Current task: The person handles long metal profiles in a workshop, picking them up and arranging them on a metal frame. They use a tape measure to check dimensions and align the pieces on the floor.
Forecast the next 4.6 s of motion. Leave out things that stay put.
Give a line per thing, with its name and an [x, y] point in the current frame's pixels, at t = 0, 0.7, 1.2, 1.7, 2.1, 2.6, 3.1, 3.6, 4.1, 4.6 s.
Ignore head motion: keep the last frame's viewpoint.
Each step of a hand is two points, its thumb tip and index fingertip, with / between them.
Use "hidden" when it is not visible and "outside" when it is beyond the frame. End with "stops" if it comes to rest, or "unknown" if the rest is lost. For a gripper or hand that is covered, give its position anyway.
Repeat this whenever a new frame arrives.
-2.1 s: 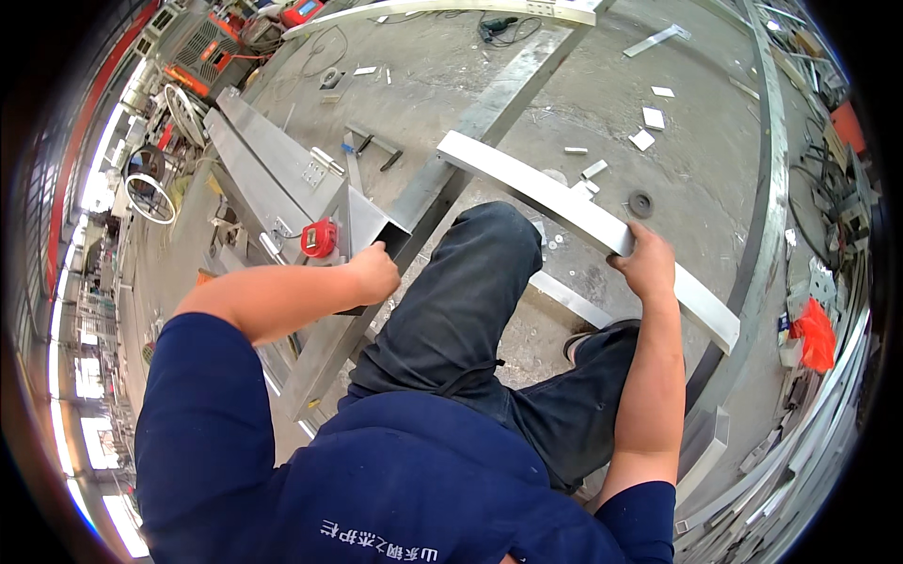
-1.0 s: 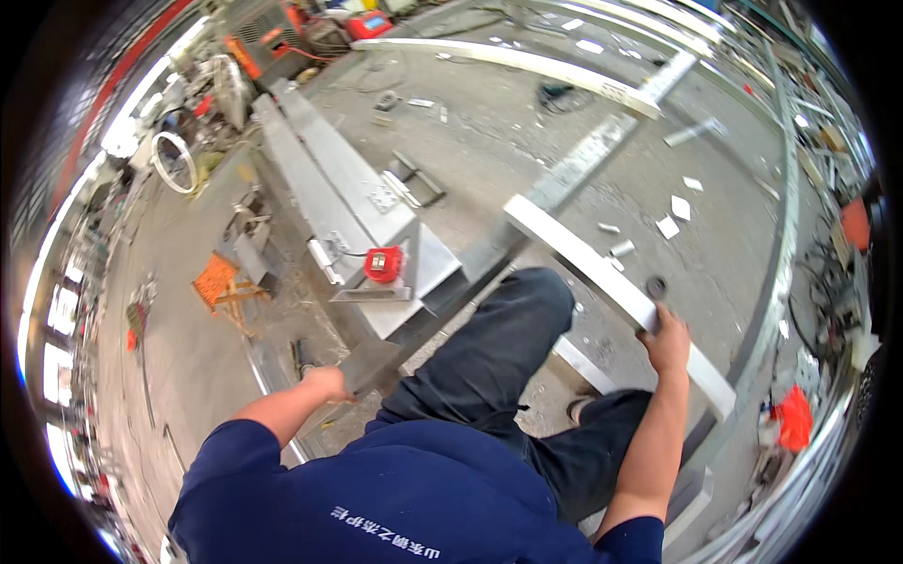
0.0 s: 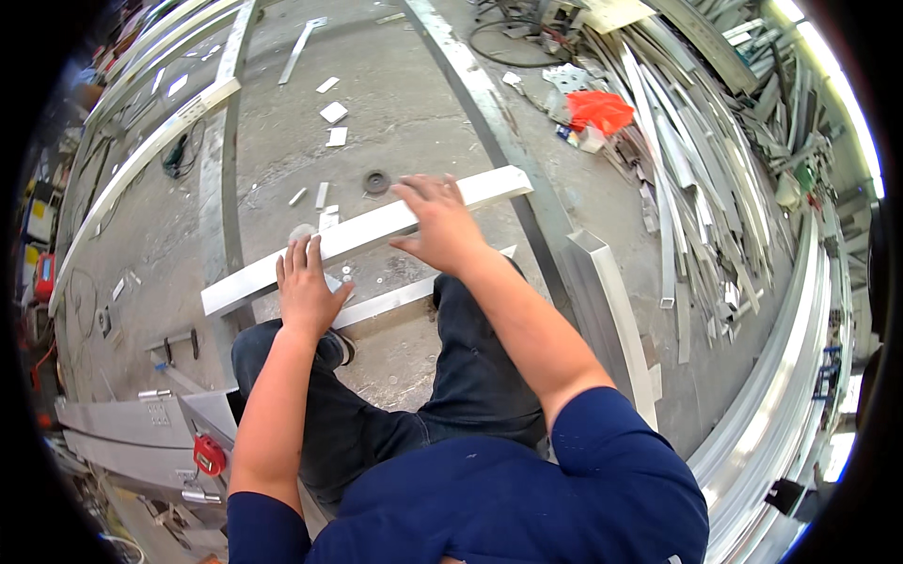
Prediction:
rectangular aluminium tube: [367, 230] [335, 247] [296, 257] [296, 257] [296, 257] [335, 244] [372, 245] [368, 255] [373, 243] [370, 244]
rectangular aluminium tube: [610, 321] [751, 219] [537, 17] [296, 191] [318, 216] [331, 225] [368, 220] [362, 228] [367, 216] [363, 218]
rectangular aluminium tube: hidden [560, 279] [560, 279] [560, 279] [560, 279] [560, 279] [560, 279] [560, 279] [618, 364] [770, 220]
left hand: [344, 284]/[314, 238] [367, 268]/[333, 223] [370, 240]/[314, 191] [321, 204]/[312, 172] [333, 236]/[325, 209] [348, 252]/[325, 216] [343, 264]/[340, 202] [357, 271]/[341, 205] [358, 266]/[343, 200] [373, 265]/[345, 200]
right hand: [401, 239]/[404, 187] [733, 268]/[761, 244] [627, 23]/[604, 15] [388, 151]/[374, 168] [370, 185]/[375, 158] [372, 243]/[368, 189] [395, 250]/[368, 195] [396, 256]/[371, 194] [604, 358]/[631, 319] [759, 212]/[767, 214]

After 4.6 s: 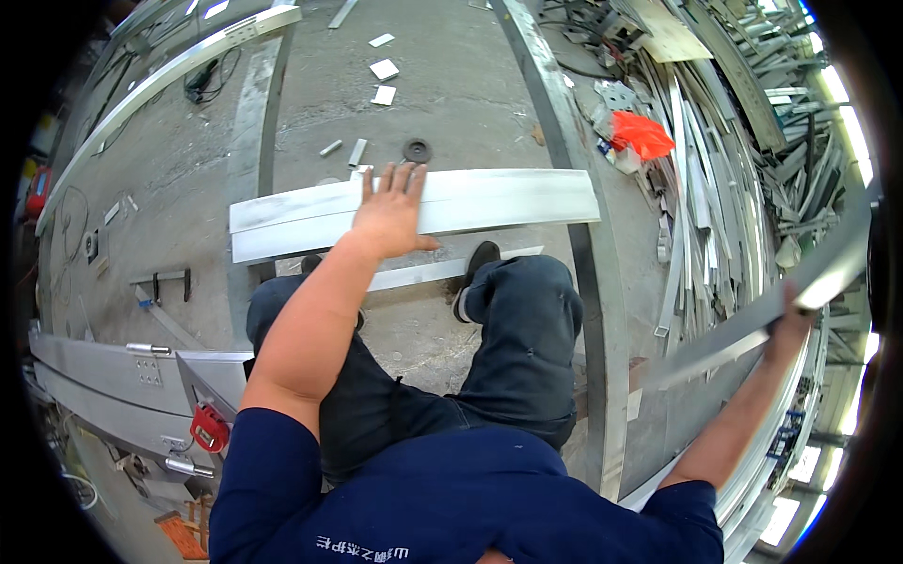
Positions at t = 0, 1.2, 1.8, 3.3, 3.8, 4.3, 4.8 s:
rectangular aluminium tube: [420, 216] [416, 247] [416, 247] [409, 257] [421, 237] [424, 213] [401, 214]
rectangular aluminium tube: [418, 188] [415, 216] [415, 216] [405, 213] [419, 200] [424, 183] [401, 190]
rectangular aluminium tube: [790, 293] [428, 121] [445, 147] [401, 147] [423, 157] [425, 157] [400, 162]
mitred aluminium tube: [423, 272] hidden hidden hidden [463, 269] [445, 274] [450, 270]
left hand: [431, 241]/[416, 166] [388, 152]/[392, 126] [403, 172]/[383, 147] [448, 213]/[426, 156] [441, 211]/[421, 151] [442, 219]/[408, 170] [452, 368]/[431, 341]
right hand: [781, 282]/[784, 285] [498, 132]/[478, 139] [450, 161]/[458, 152] [435, 287]/[432, 274] [434, 261]/[432, 251] [450, 278]/[443, 268] [480, 283]/[470, 259]

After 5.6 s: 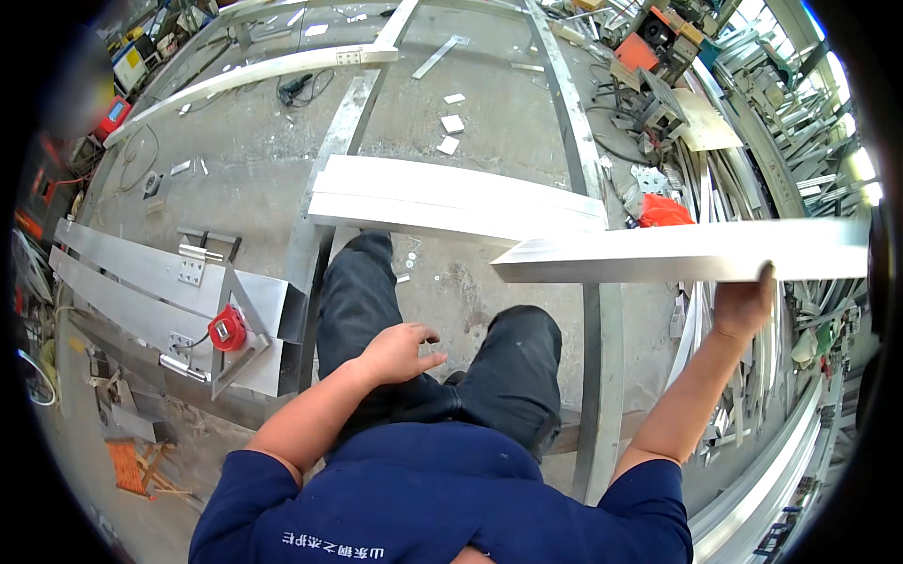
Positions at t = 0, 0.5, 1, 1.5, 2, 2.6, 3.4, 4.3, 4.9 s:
mitred aluminium tube: [698, 251] [711, 228] [524, 209] [482, 286] [457, 257] stops
red tape measure: [227, 329] [227, 329] [227, 329] [227, 329] [227, 329] [227, 329] [220, 308] [451, 370] [604, 284]
left hand: [443, 358]/[435, 340] [471, 325]/[468, 297] [468, 262]/[447, 221] [426, 291]/[430, 266] [376, 241]/[386, 244] [376, 254]/[391, 262] [234, 327]/[204, 287] [435, 376]/[428, 368] [292, 219]/[290, 227]
right hand: [769, 268]/[755, 231] [785, 211]/[786, 196] [561, 264]/[578, 221] [546, 312]/[545, 263] [494, 278]/[492, 240] [511, 296]/[519, 293] [501, 325]/[507, 319] [451, 389]/[438, 349] [600, 297]/[605, 282]

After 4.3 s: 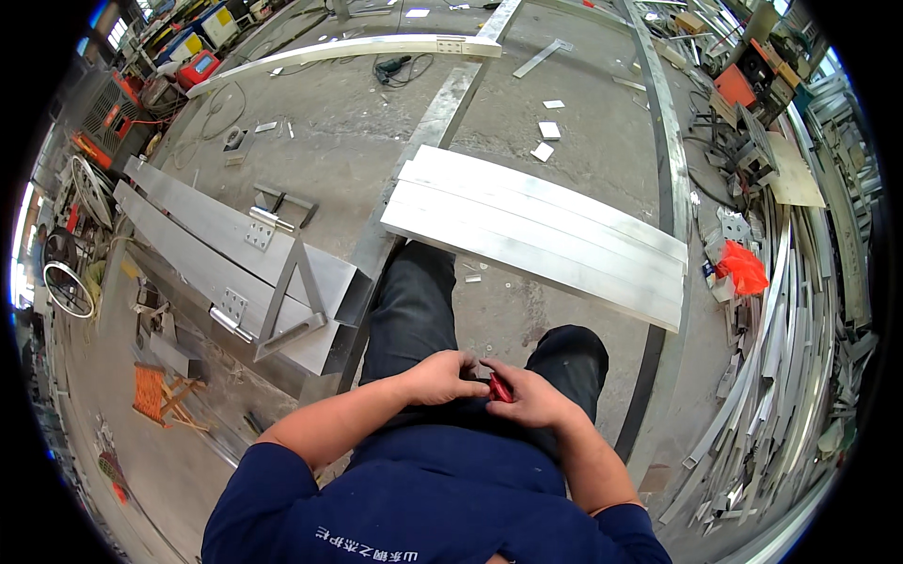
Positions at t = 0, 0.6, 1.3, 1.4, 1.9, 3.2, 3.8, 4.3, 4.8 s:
red tape measure: [498, 386] [668, 334] [682, 307] [691, 313] [696, 320] stops
left hand: [481, 389]/[476, 379] [369, 203]/[366, 209] [383, 208]/[376, 208] [383, 205]/[377, 205] [377, 201]/[372, 204] [405, 199]/[388, 180] [488, 354]/[478, 345] [495, 346]/[482, 336] [483, 366]/[480, 351]
right hand: [494, 406]/[491, 363] [661, 344]/[669, 328] [675, 319]/[681, 308] [682, 320]/[688, 309] [685, 326]/[692, 317] [639, 392]/[649, 387] [546, 482]/[544, 484] [549, 469]/[557, 468] [548, 481]/[554, 479]

